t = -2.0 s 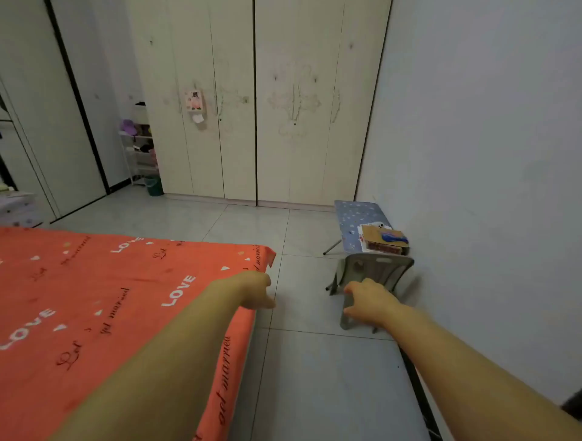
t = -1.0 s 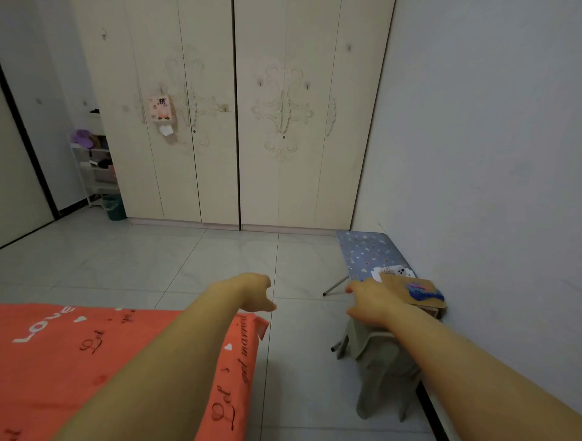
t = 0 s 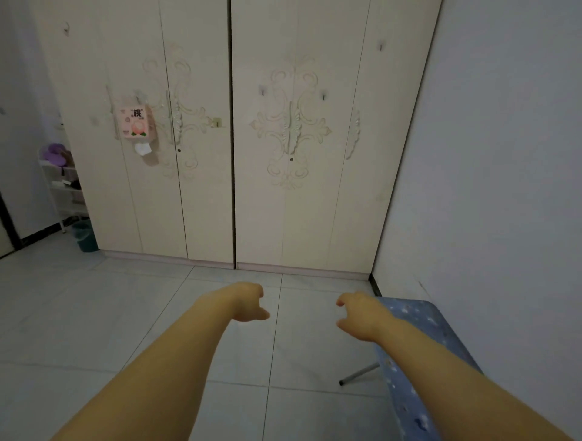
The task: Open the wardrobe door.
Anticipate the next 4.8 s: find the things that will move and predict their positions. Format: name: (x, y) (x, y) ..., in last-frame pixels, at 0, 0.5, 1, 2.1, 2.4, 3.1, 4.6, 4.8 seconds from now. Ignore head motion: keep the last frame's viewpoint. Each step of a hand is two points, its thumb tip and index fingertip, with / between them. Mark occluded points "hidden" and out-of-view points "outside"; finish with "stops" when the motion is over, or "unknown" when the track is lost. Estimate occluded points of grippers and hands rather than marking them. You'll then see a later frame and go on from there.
left hand: (269, 311)/(261, 289) (268, 248)/(262, 238) (277, 207)/(272, 202) (271, 159)/(270, 154) (279, 136)/(278, 128) (287, 126)/(286, 116) (309, 120)/(314, 112) (321, 122)/(327, 115)
right hand: (336, 319)/(338, 299) (311, 251)/(313, 242) (305, 213)/(306, 210) (284, 162)/(285, 159) (286, 136)/(286, 129) (293, 126)/(301, 118) (311, 110)/(317, 106) (316, 106)/(320, 97)

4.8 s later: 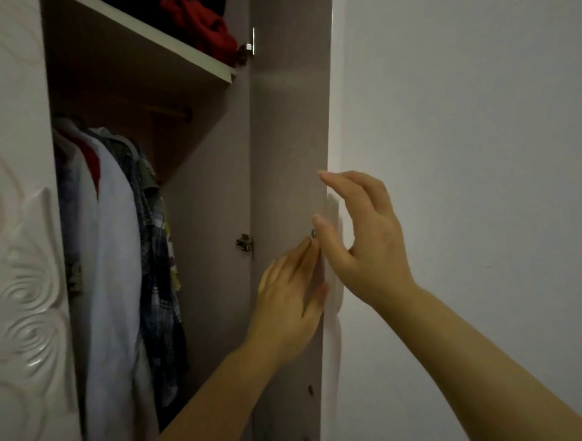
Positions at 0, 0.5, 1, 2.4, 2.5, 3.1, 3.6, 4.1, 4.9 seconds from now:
cream wardrobe door with ornate handle: (293, 255) (324, 248) (331, 250) (265, 246) hidden hidden hidden hidden hidden
cream wardrobe door with ornate handle: (23, 300) (23, 300) (23, 300) (23, 300) outside outside outside hidden hidden
left hand: (328, 276)/(324, 240) (348, 274)/(326, 235) (352, 264)/(342, 236) (67, 308)/(14, 278) (60, 305)/outside (74, 299)/outside (88, 337)/outside unknown
right hand: (315, 214)/(322, 172) (344, 199)/(341, 167) (362, 212)/(357, 194) (150, 290)/(139, 267) (135, 285)/(125, 261) (92, 267)/(80, 238) (39, 249)/(21, 199) unknown

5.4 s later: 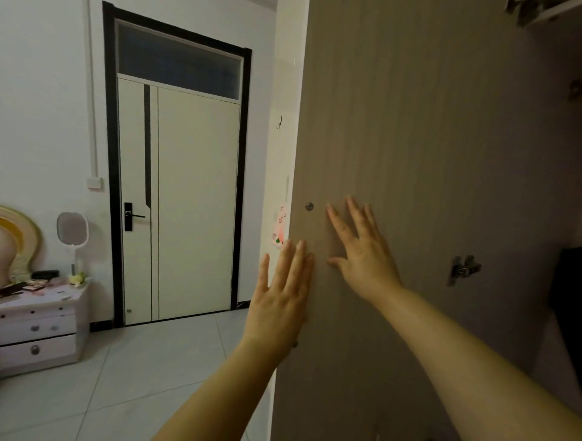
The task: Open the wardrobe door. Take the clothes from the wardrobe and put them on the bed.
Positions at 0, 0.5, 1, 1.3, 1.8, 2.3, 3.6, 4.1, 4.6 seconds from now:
left hand: (296, 330)/(303, 258) (403, 313)/(392, 256) outside outside outside outside outside outside (401, 351)/(399, 293)
right hand: (327, 253)/(333, 201) (431, 265)/(432, 215) outside outside outside outside outside outside outside/(559, 311)

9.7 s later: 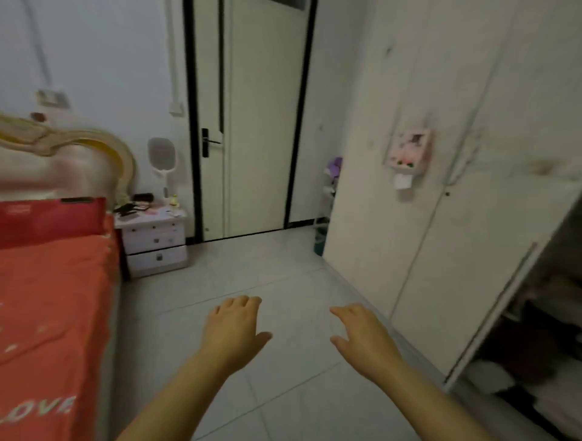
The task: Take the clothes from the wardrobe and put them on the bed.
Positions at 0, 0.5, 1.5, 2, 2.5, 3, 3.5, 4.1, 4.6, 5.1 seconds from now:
white lettered shirt on hanger: hidden outside outside outside outside outside outside outside outside (513, 403)
left hand: (276, 323)/(262, 288) outside outside outside outside outside outside outside outside (479, 380)/(472, 357)
right hand: (327, 329)/(327, 299) outside outside outside outside outside outside outside outside (403, 327)/(426, 296)

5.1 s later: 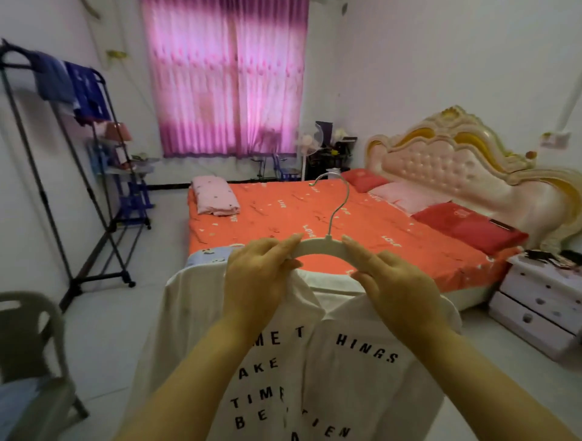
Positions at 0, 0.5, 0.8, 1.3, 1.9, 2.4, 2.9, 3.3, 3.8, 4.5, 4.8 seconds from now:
white lettered shirt on hanger: (305, 391) (287, 286) (263, 257) (249, 240) (245, 251) (245, 250) (254, 236) (254, 236) hidden hidden hidden
left hand: (294, 261)/(298, 235) (265, 219)/(264, 205) (245, 208)/(243, 198) (237, 205)/(234, 198) (229, 226)/(223, 222) (230, 227)/(225, 227) (255, 216)/(256, 210) (313, 237)/(320, 232) (427, 430)/(468, 420) unknown
right hand: (353, 282)/(346, 237) (299, 227)/(291, 203) (274, 217)/(266, 200) (257, 207)/(251, 196) (246, 227)/(242, 220) (253, 229)/(252, 226) (283, 224)/(287, 218) (343, 256)/(359, 248) outside unknown

